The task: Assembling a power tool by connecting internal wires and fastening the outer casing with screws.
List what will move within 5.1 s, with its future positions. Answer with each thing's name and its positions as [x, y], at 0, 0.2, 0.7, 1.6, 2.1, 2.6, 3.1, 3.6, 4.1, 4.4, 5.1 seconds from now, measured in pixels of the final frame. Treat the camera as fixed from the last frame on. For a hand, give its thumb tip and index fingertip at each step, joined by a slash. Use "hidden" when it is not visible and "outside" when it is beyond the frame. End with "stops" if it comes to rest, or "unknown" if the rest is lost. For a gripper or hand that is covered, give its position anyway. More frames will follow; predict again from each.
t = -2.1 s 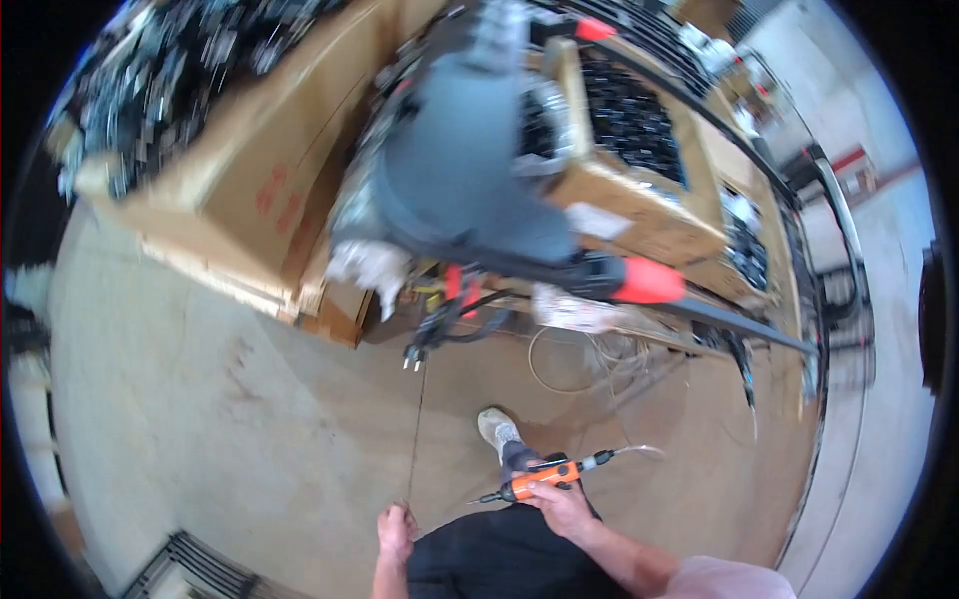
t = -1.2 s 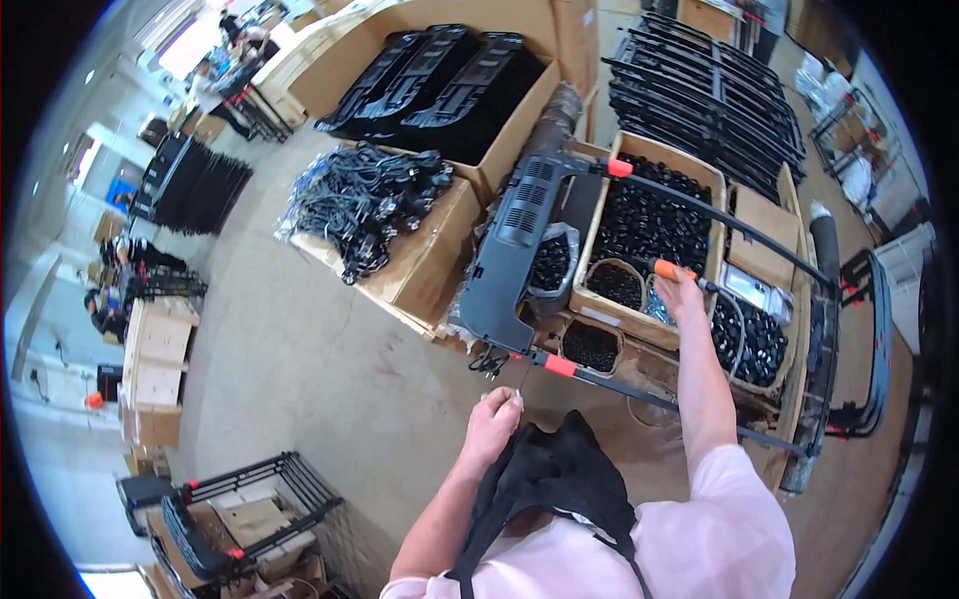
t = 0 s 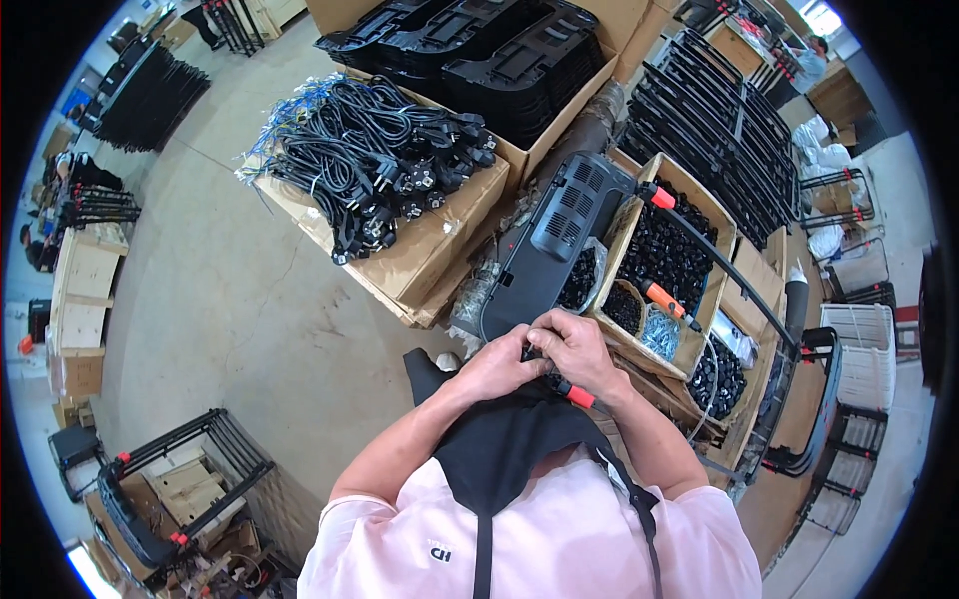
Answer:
orange pneumatic screwdriver: [664, 299] [664, 299] [664, 299] [664, 299] [664, 299] [659, 300] [657, 252] [702, 296] [615, 302] [604, 294] [572, 266]
left hand: [549, 364]/[539, 338] [550, 361]/[550, 339] [518, 330]/[534, 322] [493, 333]/[509, 331] [494, 339]/[506, 339] [521, 352]/[528, 351] [515, 377]/[522, 379] [518, 306]/[533, 313] [522, 279]/[537, 283] [522, 286]/[544, 291] [526, 310]/[541, 316]
right hand: [535, 335]/[537, 332] [536, 341]/[536, 336] [528, 345]/[524, 323] [510, 289]/[512, 269] [600, 301]/[602, 295] [658, 300]/[657, 304] [628, 251]/[644, 249] [671, 290]/[689, 266] [589, 308]/[611, 275] [579, 300]/[599, 270] [550, 276]/[565, 245]

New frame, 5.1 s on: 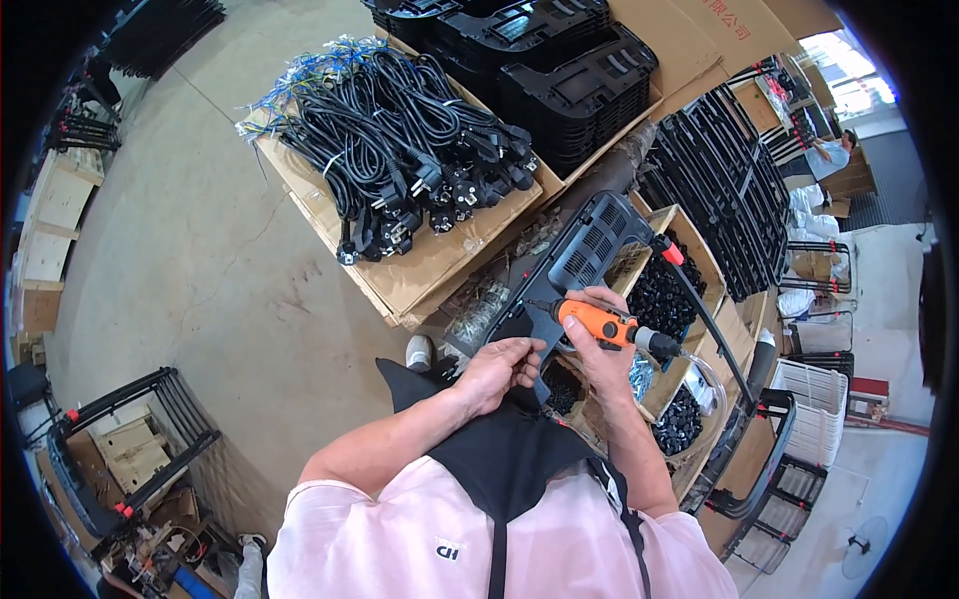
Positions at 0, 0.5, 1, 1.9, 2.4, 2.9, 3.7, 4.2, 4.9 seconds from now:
orange pneumatic screwdriver: [598, 322] [578, 306] [575, 305] [600, 353] [579, 355] [560, 339] [648, 459] [596, 526] [593, 428]
left hand: [529, 342]/[541, 350] [517, 333]/[531, 340] [519, 330]/[531, 339] [504, 322]/[519, 329] [507, 326]/[525, 328] [514, 332]/[527, 333] [544, 343]/[558, 344] [628, 362]/[624, 356] [576, 423]/[545, 421]
right hand: [568, 322]/[588, 292] [548, 313]/[557, 281] [546, 312]/[555, 282] [567, 358]/[584, 321] [552, 359]/[569, 325] [533, 346]/[542, 318] [613, 464]/[637, 444] [580, 518]/[583, 514] [577, 429]/[565, 427]

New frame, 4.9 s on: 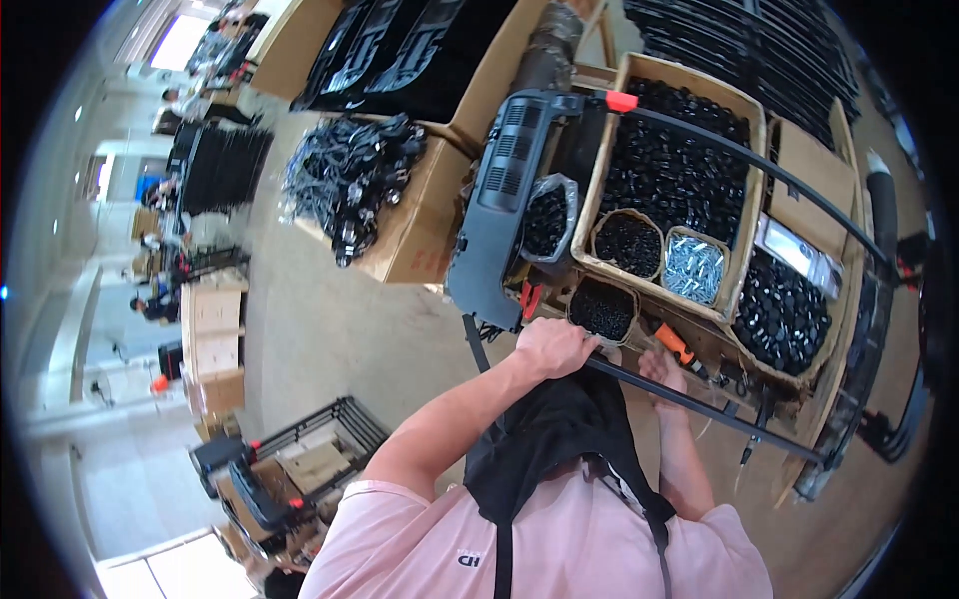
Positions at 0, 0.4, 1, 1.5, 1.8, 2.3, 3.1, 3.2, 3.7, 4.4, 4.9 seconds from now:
black tube frame with vented casing and power cord: [494, 207] [490, 217] [528, 197] [376, 193] [229, 225] [300, 307] [358, 242] [348, 251] stops
left hand: [597, 341]/[572, 347] [594, 339]/[573, 349] [566, 344]/[584, 348] [469, 359]/[480, 357] [335, 335]/[342, 328] [306, 289]/[303, 283] [386, 295]/[389, 296] [418, 337]/[418, 340] [443, 345]/[448, 350] [493, 374]/[492, 377] [630, 347]/[627, 338]
right hand: [666, 355]/[655, 355] [699, 333]/[697, 323] [712, 121]/[736, 131] [660, 70]/[712, 66] [273, 337]/[289, 296] [434, 354]/[428, 343] [475, 359]/[488, 353] [494, 381]/[506, 375] [615, 426]/[623, 422] [901, 436]/[901, 437] [887, 481]/[881, 487]

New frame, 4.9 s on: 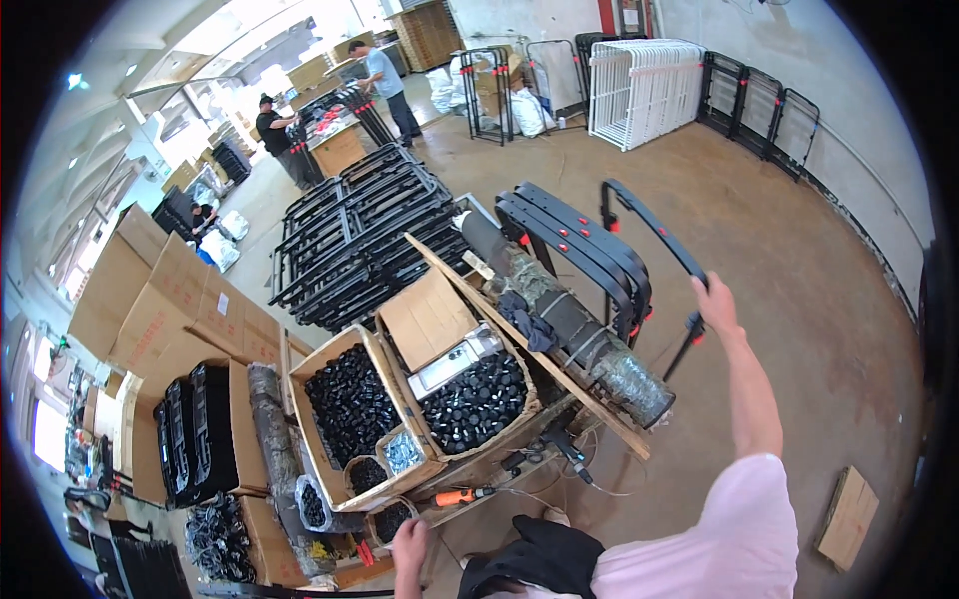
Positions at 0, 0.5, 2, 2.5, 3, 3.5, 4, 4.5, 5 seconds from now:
black tube frame with red clips and narrow end panel: [662, 234] [711, 415] [243, 528] [266, 509] [261, 497] stops
black pistol-grip pneumatic drill: [565, 448] [565, 448] [565, 448] [565, 448] [568, 426] [598, 461] [637, 379] [628, 377] [628, 383]
left hand: [418, 528]/[417, 525] [710, 436]/[706, 451] [298, 543]/[303, 549] [295, 553]/[289, 552] [315, 504]/[314, 497] [485, 418]/[493, 414] [636, 356]/[650, 361] [634, 369]/[641, 365] [631, 377]/[639, 375]
right hand: [685, 279]/[696, 286] [718, 488]/[703, 495] [571, 409]/[571, 419] [553, 467]/[550, 462] [557, 446]/[569, 437] [600, 478]/[611, 477] [631, 401]/[646, 408] [625, 399]/[639, 404] [625, 407]/[638, 411]

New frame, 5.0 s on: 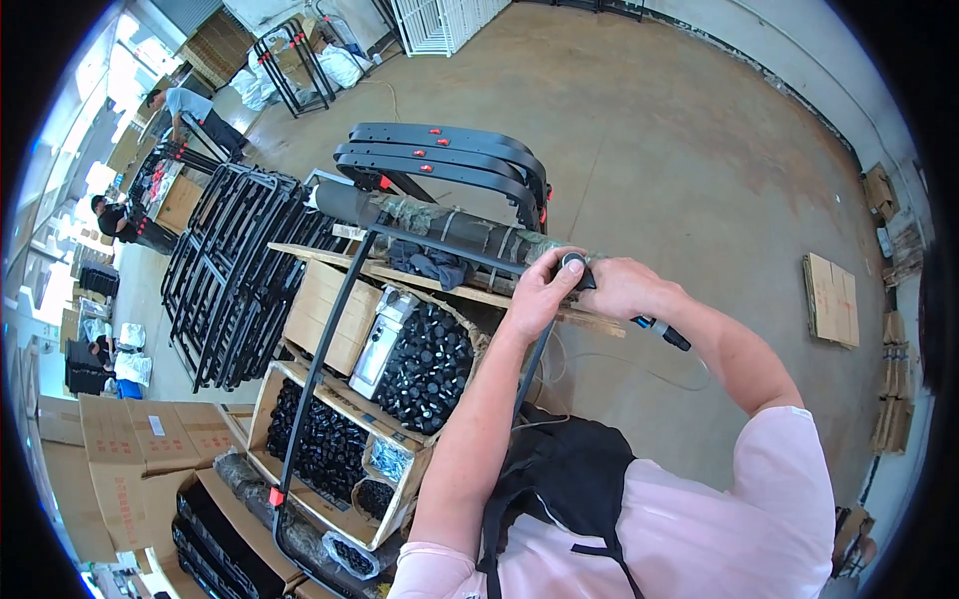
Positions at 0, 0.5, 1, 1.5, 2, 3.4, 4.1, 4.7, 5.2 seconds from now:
black pistol-grip pneumatic drill: [577, 271] [580, 267] [522, 236] [332, 194] [335, 197] [319, 205] [328, 524] [329, 514] [326, 511]
left hand: [579, 265]/[584, 257] [583, 255]/[590, 251] [510, 209]/[530, 215] [317, 179]/[332, 177] [324, 185]/[334, 183] [342, 403]/[355, 394] [319, 516]/[339, 520] [317, 509]/[335, 513] [313, 505]/[329, 512]
right hand: [586, 297]/[601, 294] [591, 305]/[600, 303] [527, 267]/[551, 270] [341, 212]/[358, 208] [344, 212]/[362, 212] [323, 230]/[332, 224] [361, 533]/[331, 516] [357, 524]/[332, 507] [354, 520]/[321, 499]

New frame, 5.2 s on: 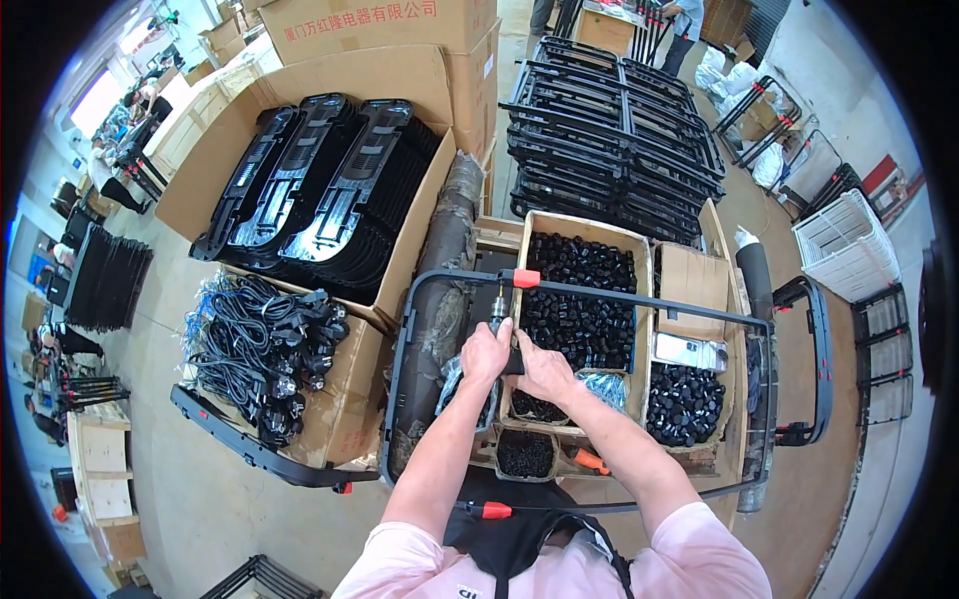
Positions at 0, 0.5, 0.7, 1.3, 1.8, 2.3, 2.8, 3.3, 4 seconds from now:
black pistol-grip pneumatic drill: [505, 338] [505, 335] [505, 333] [505, 338] [520, 340] [521, 338] [523, 330] [524, 328] [526, 336]
left hand: [509, 321]/[489, 335] [510, 320]/[489, 335] [509, 322]/[487, 337] [511, 332]/[489, 345] [526, 335]/[502, 347] [527, 331]/[501, 339] [531, 324]/[504, 332] [534, 322]/[507, 328] [537, 331]/[510, 337]
right hand: [515, 380]/[523, 331] [509, 378]/[514, 350] [508, 381]/[513, 352] [517, 390]/[520, 360] [526, 391]/[538, 362] [527, 386]/[538, 346] [530, 378]/[542, 335] [529, 377]/[533, 347] [530, 384]/[534, 357]

